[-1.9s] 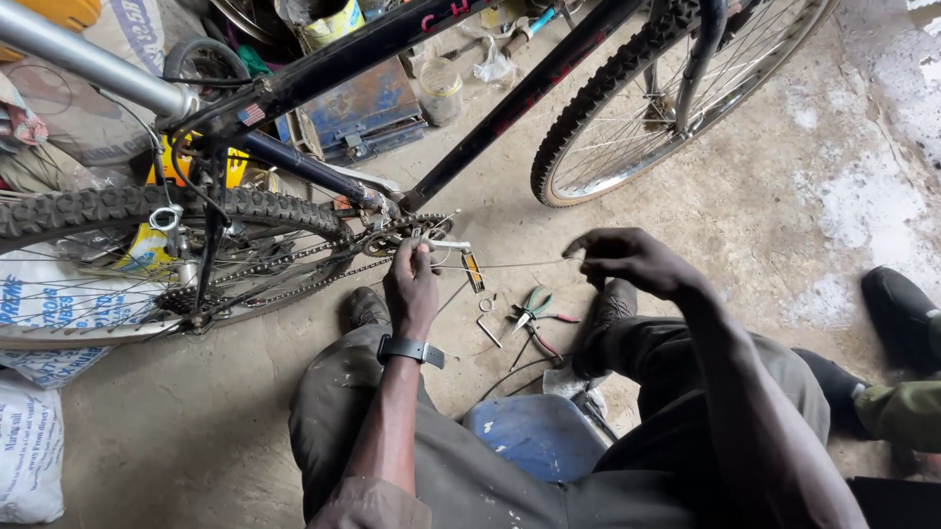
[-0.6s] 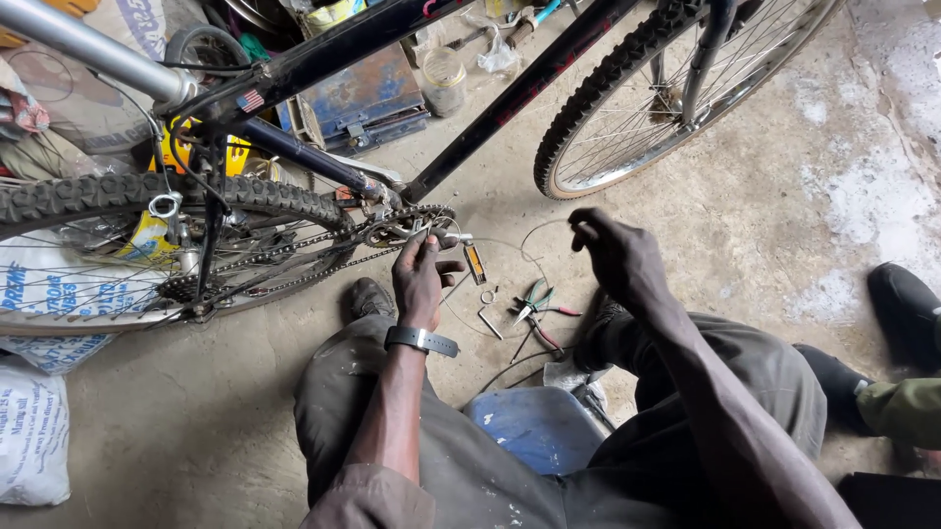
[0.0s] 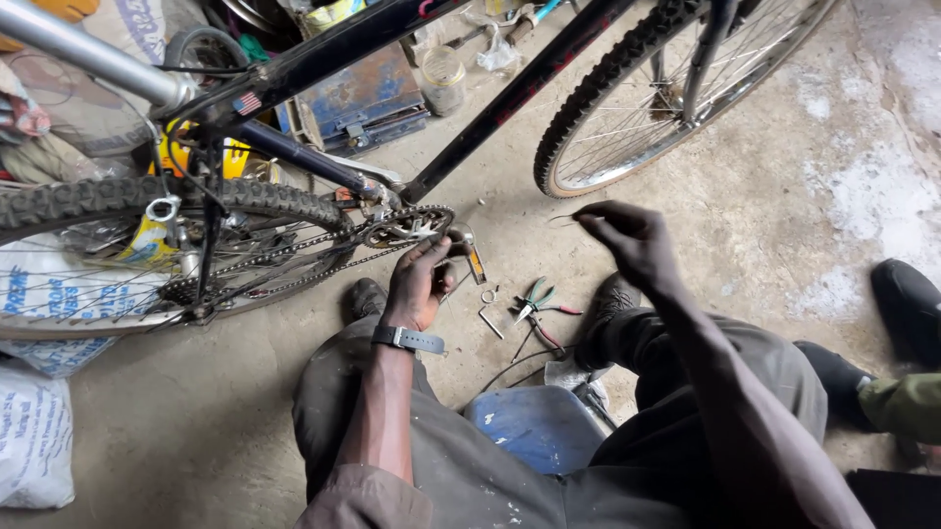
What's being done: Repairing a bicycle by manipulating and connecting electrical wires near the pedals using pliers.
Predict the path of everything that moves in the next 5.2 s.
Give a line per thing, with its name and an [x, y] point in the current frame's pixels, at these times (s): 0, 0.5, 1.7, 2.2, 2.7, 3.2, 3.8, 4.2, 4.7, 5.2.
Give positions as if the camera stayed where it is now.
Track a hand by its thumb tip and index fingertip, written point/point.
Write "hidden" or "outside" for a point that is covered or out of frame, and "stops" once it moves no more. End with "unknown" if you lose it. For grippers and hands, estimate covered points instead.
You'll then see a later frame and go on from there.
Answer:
thin steel bicycle cable: [493, 238] [505, 246] [526, 272] [526, 262] [533, 270] [509, 236] [508, 243] [521, 255] [493, 242] [399, 248]
left hand: [444, 236]/[454, 232] [482, 253]/[493, 247] [507, 268]/[522, 267] [497, 261]/[517, 260] [513, 277]/[531, 277] [453, 251]/[464, 244] [461, 255]/[471, 249] [488, 260]/[499, 256] [475, 257]/[481, 249] [383, 248]/[384, 240]
right hand: [577, 222]/[578, 210] [531, 253]/[524, 245] [525, 267]/[517, 259] [526, 246]/[521, 263] [534, 244]/[526, 265] [673, 180]/[666, 184] [693, 164]/[685, 149] [612, 187]/[567, 187] [520, 269]/[522, 246] [680, 201]/[674, 200]

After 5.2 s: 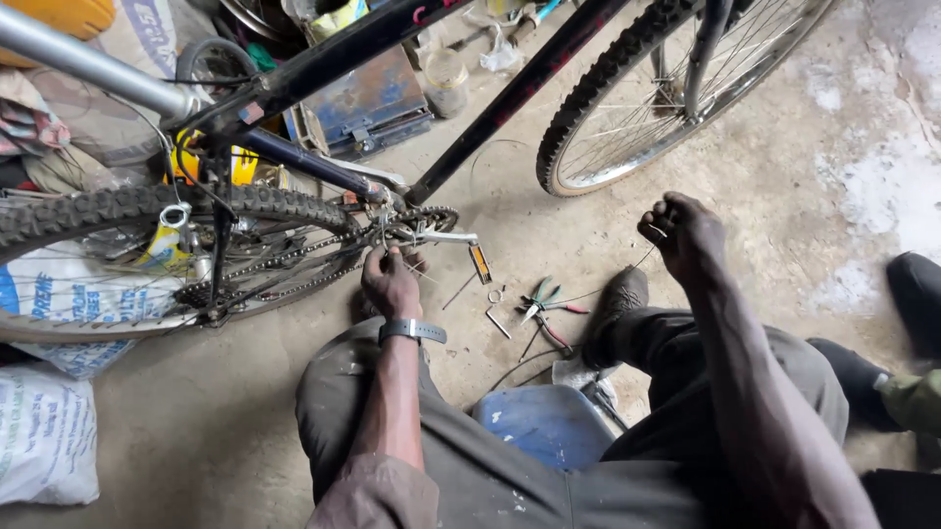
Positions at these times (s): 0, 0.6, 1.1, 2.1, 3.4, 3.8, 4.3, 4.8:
thin steel bicycle cable: [404, 250] [464, 240] [462, 239] [503, 262] [513, 270] [486, 270] [477, 267] [502, 267]
left hand: [389, 250]/[390, 243] [449, 243]/[454, 240] [441, 238]/[449, 234] [504, 272]/[504, 286] [504, 277]/[512, 284] [476, 258]/[489, 251] [454, 252]/[470, 255] [495, 262]/[508, 264]
right hand: [680, 197]/[675, 196] [579, 243]/[589, 216] [488, 311]/[487, 298] [525, 259]/[514, 261] [533, 263]/[528, 266] [504, 307]/[489, 301] [567, 287]/[564, 284] [534, 274]/[525, 257]

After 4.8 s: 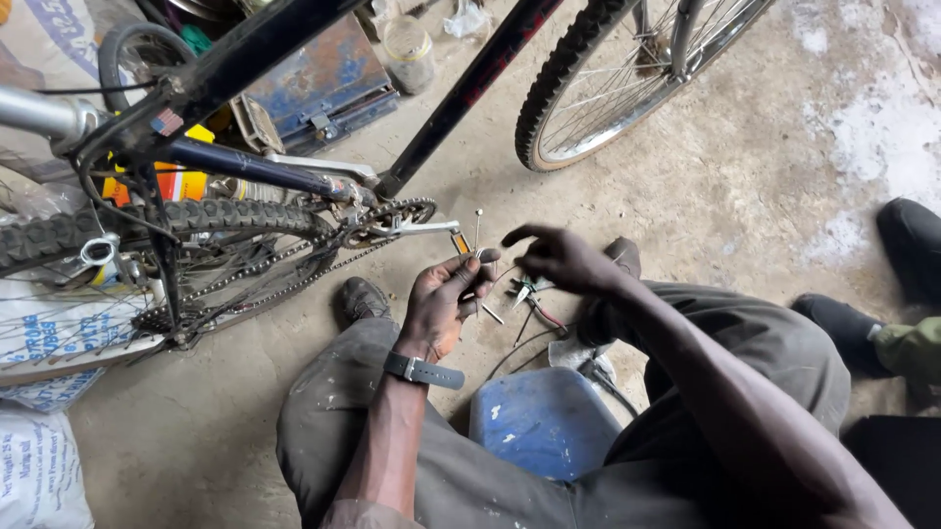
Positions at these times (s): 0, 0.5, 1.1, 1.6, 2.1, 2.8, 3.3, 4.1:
thin steel bicycle cable: [485, 259] [495, 260] [479, 260] [477, 252] [489, 255] [495, 255] [475, 250] [512, 277]
left hand: [477, 256]/[492, 257] [487, 264]/[500, 265] [471, 263]/[488, 265] [467, 259]/[481, 253] [463, 248]/[480, 246] [484, 261]/[496, 262] [451, 250]/[465, 248] [511, 281]/[514, 284]
right hand: [521, 263]/[511, 245] [500, 261]/[501, 268] [550, 240]/[531, 224] [501, 274]/[496, 271] [512, 270]/[478, 258] [509, 273]/[502, 262] [500, 295]/[498, 296] [535, 263]/[526, 264]

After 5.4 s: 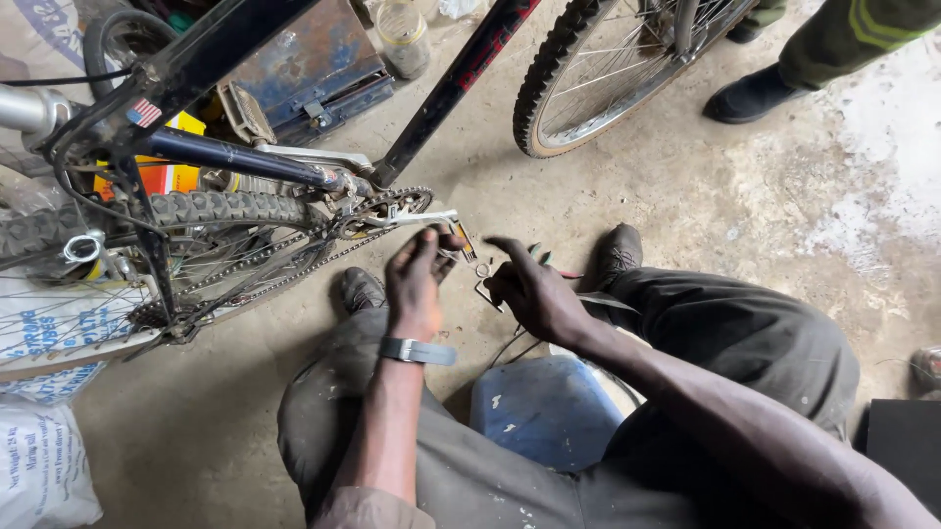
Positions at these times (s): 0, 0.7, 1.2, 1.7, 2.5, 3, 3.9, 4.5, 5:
thin steel bicycle cable: [453, 253] [488, 251] [481, 268] [462, 246] [501, 262] [493, 238] [487, 234] [490, 250] [503, 263]
left hand: [438, 230]/[451, 228] [485, 256]/[493, 261] [472, 251]/[481, 244] [430, 244]/[441, 245] [474, 249]/[492, 262] [477, 246]/[493, 253] [485, 248]/[498, 251] [482, 260]/[493, 260] [490, 267]/[500, 265]
right hand: [497, 285]/[489, 244] [513, 243]/[503, 243] [494, 286]/[482, 279] [506, 282]/[505, 284] [513, 238]/[515, 259] [508, 225]/[495, 232] [513, 227]/[499, 220] [508, 246]/[506, 240] [516, 276]/[526, 269]

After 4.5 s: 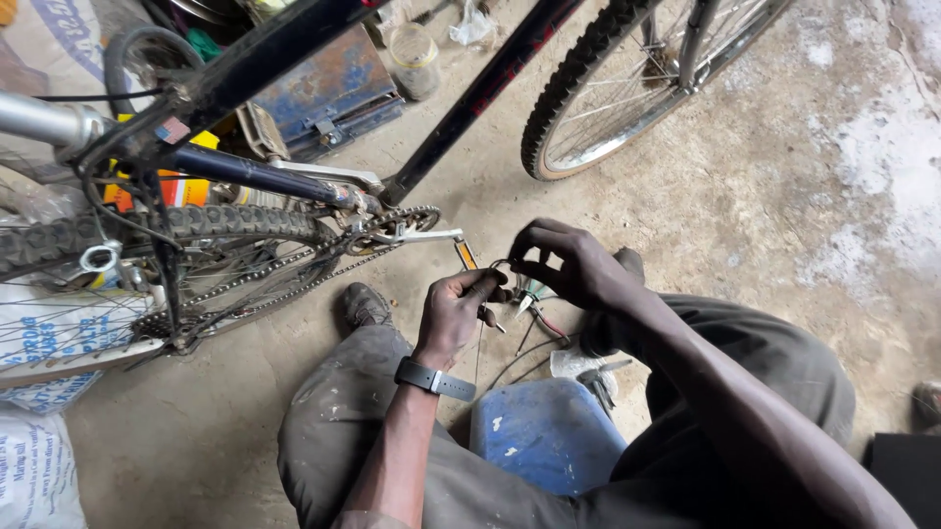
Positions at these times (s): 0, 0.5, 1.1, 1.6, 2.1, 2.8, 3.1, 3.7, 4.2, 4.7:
thin steel bicycle cable: [500, 270] [512, 283] [527, 286] [527, 295] [491, 259] [443, 240] [447, 239] [510, 282] [508, 280] [501, 274]
left hand: [491, 280]/[501, 279] [499, 287]/[508, 284] [521, 294]/[527, 291] [526, 312]/[530, 310] [486, 269]/[489, 266] [431, 243]/[436, 239] [433, 242]/[436, 237] [501, 287]/[503, 290] [505, 289]/[507, 285] [501, 284]/[502, 279]
right hand: [518, 267]/[516, 261] [525, 295]/[535, 288] [531, 287]/[523, 274] [532, 298]/[526, 291] [511, 260]/[498, 270] [524, 270]/[520, 253] [534, 310]/[538, 307] [534, 258]/[536, 264] [535, 292]/[508, 271] [527, 315]/[502, 264]

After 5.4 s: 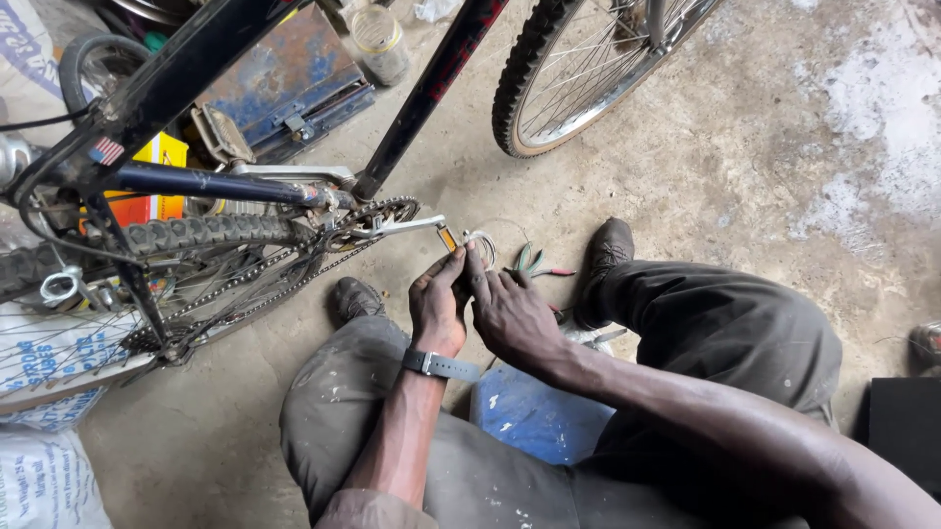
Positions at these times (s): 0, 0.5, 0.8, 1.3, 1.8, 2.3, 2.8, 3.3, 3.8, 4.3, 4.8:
thin steel bicycle cable: [481, 247] [440, 236] [469, 249] [473, 252] [503, 265] [491, 278] [500, 284] [511, 288] [507, 263] [504, 277] [503, 275]
left hand: [456, 253]/[463, 254] [403, 231]/[419, 231] [439, 237]/[454, 238] [444, 243]/[459, 244] [473, 251]/[485, 258] [479, 258]/[489, 266] [481, 267]/[497, 274] [494, 271]/[504, 278] [479, 253]/[493, 259] [484, 262]/[495, 270] [488, 263]/[493, 273]
right hand: [482, 306]/[472, 256] [508, 249]/[506, 242] [521, 235]/[509, 226] [521, 243]/[510, 227] [513, 260]/[499, 254] [492, 268]/[475, 246] [492, 266]/[493, 263] [532, 208]/[525, 197] [599, 158]/[599, 153] [519, 249]/[521, 256] [508, 285]/[487, 262]

